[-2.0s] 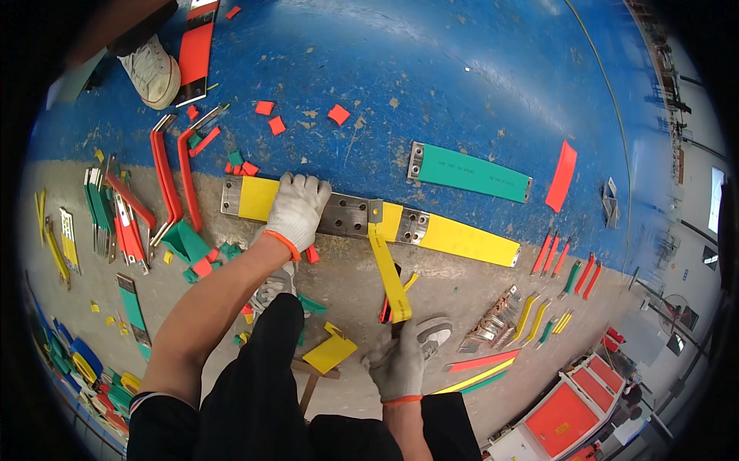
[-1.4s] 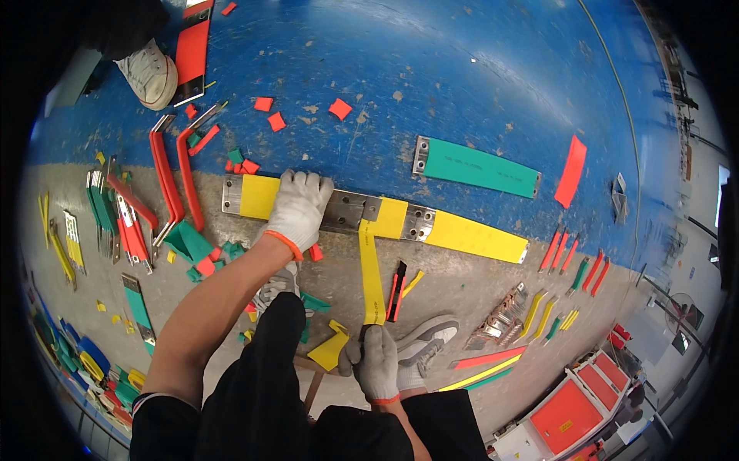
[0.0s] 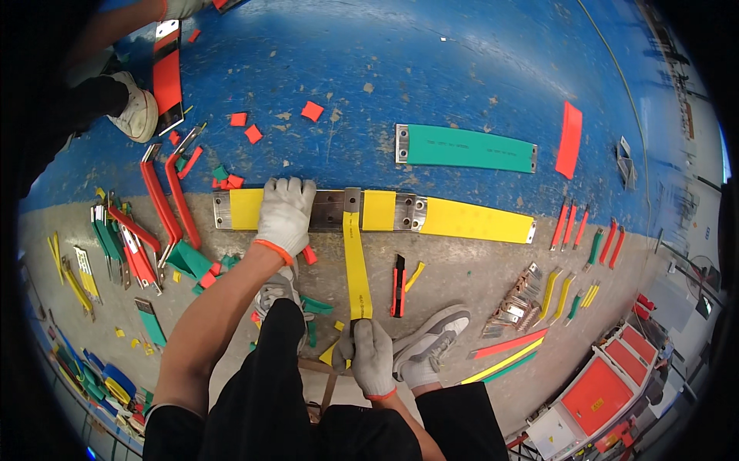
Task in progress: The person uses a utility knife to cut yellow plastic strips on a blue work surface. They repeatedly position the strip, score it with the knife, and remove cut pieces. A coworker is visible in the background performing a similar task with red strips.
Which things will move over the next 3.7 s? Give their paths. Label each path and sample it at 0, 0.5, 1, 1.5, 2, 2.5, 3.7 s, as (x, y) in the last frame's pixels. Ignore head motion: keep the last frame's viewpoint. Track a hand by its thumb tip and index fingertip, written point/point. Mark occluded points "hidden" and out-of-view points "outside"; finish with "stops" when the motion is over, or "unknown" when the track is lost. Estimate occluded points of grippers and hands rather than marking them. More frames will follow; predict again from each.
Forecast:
wide metal busbar with two yellow sleeve bands: (319, 211) (314, 209) (319, 210) (319, 210) (318, 211) (323, 226) (227, 292)
narrow bent yellow-sleeved bar: (357, 265) (341, 267) (309, 265) (432, 280) (492, 281) stops
left hand: (299, 218)/(305, 184) (289, 220)/(307, 171) (284, 197)/(306, 180) (306, 230)/(309, 184) (309, 229)/(304, 195) (315, 227)/(313, 221) (242, 300)/(217, 285)
right hand: (363, 319)/(348, 335) (348, 324)/(335, 340) (312, 326)/(301, 335) (453, 332)/(434, 345) (472, 301)/(474, 301) (430, 218)/(404, 234) (433, 281)/(423, 279)

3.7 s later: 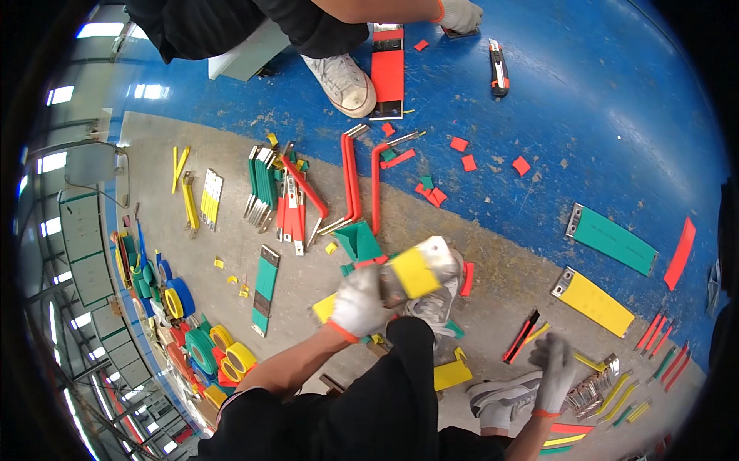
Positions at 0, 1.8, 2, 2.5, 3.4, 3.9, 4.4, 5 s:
wide metal busbar with two yellow sleeve bands: (386, 285) (357, 299) (358, 297) (372, 285) (371, 286) (370, 283) (372, 285) (361, 294)
left hand: (395, 296)/(380, 274) (378, 283)/(367, 269) (390, 285)/(375, 269) (376, 290)/(357, 264) (374, 293)/(354, 263) (375, 289)/(354, 262) (376, 288)/(357, 262) (386, 292)/(362, 266)
right hand: (559, 338)/(549, 335) outside outside outside stops

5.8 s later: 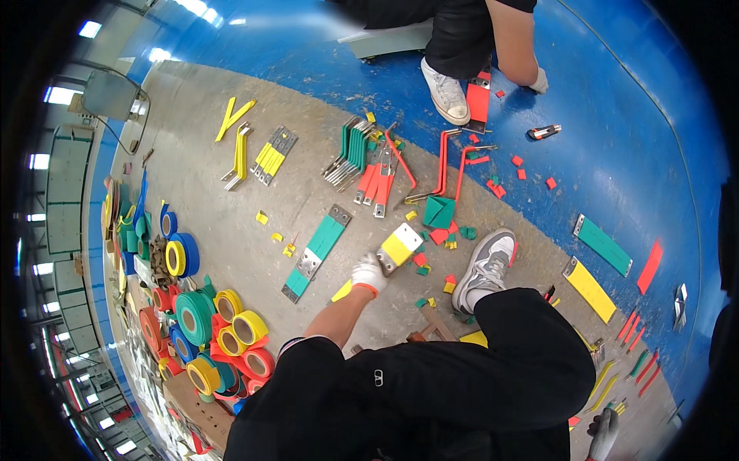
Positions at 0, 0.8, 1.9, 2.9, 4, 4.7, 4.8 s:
wide metal busbar with two yellow sleeve bands: (376, 264) (344, 273) (353, 262) stops
wide metal busbar with red sleeve bands: (478, 99) (478, 99) (478, 99) (481, 97) (511, 166) (492, 213) (491, 212)
left hand: (384, 275)/(371, 259) (373, 293)/(356, 265) (419, 234)/(417, 222) (473, 139)/(466, 131) (485, 229)/(487, 222) (457, 262)/(452, 237) (463, 257)/(454, 226)
right hand: (607, 411)/(603, 411) (617, 411)/(610, 411) (597, 419)/(592, 417) (564, 459)/(552, 459) (569, 451)/(557, 452) (565, 443)/(554, 443) (565, 444)/(554, 443)

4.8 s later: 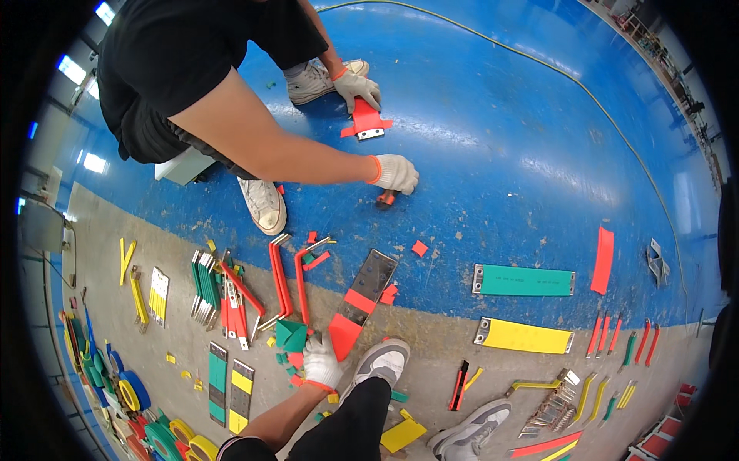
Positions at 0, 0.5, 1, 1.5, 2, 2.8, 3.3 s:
wide metal busbar with red sleeve bands: (353, 311) (356, 307) (362, 312) (383, 321) (386, 320) (296, 386) (250, 404)
left hand: (348, 359)/(324, 332) (344, 356)/(313, 330) (341, 354)/(326, 342) (375, 371)/(364, 357) (371, 351)/(342, 328) (278, 385)/(282, 389) (238, 404)/(238, 407)
right hand: outside outside outside outside outside outside (458, 435)/(450, 437)

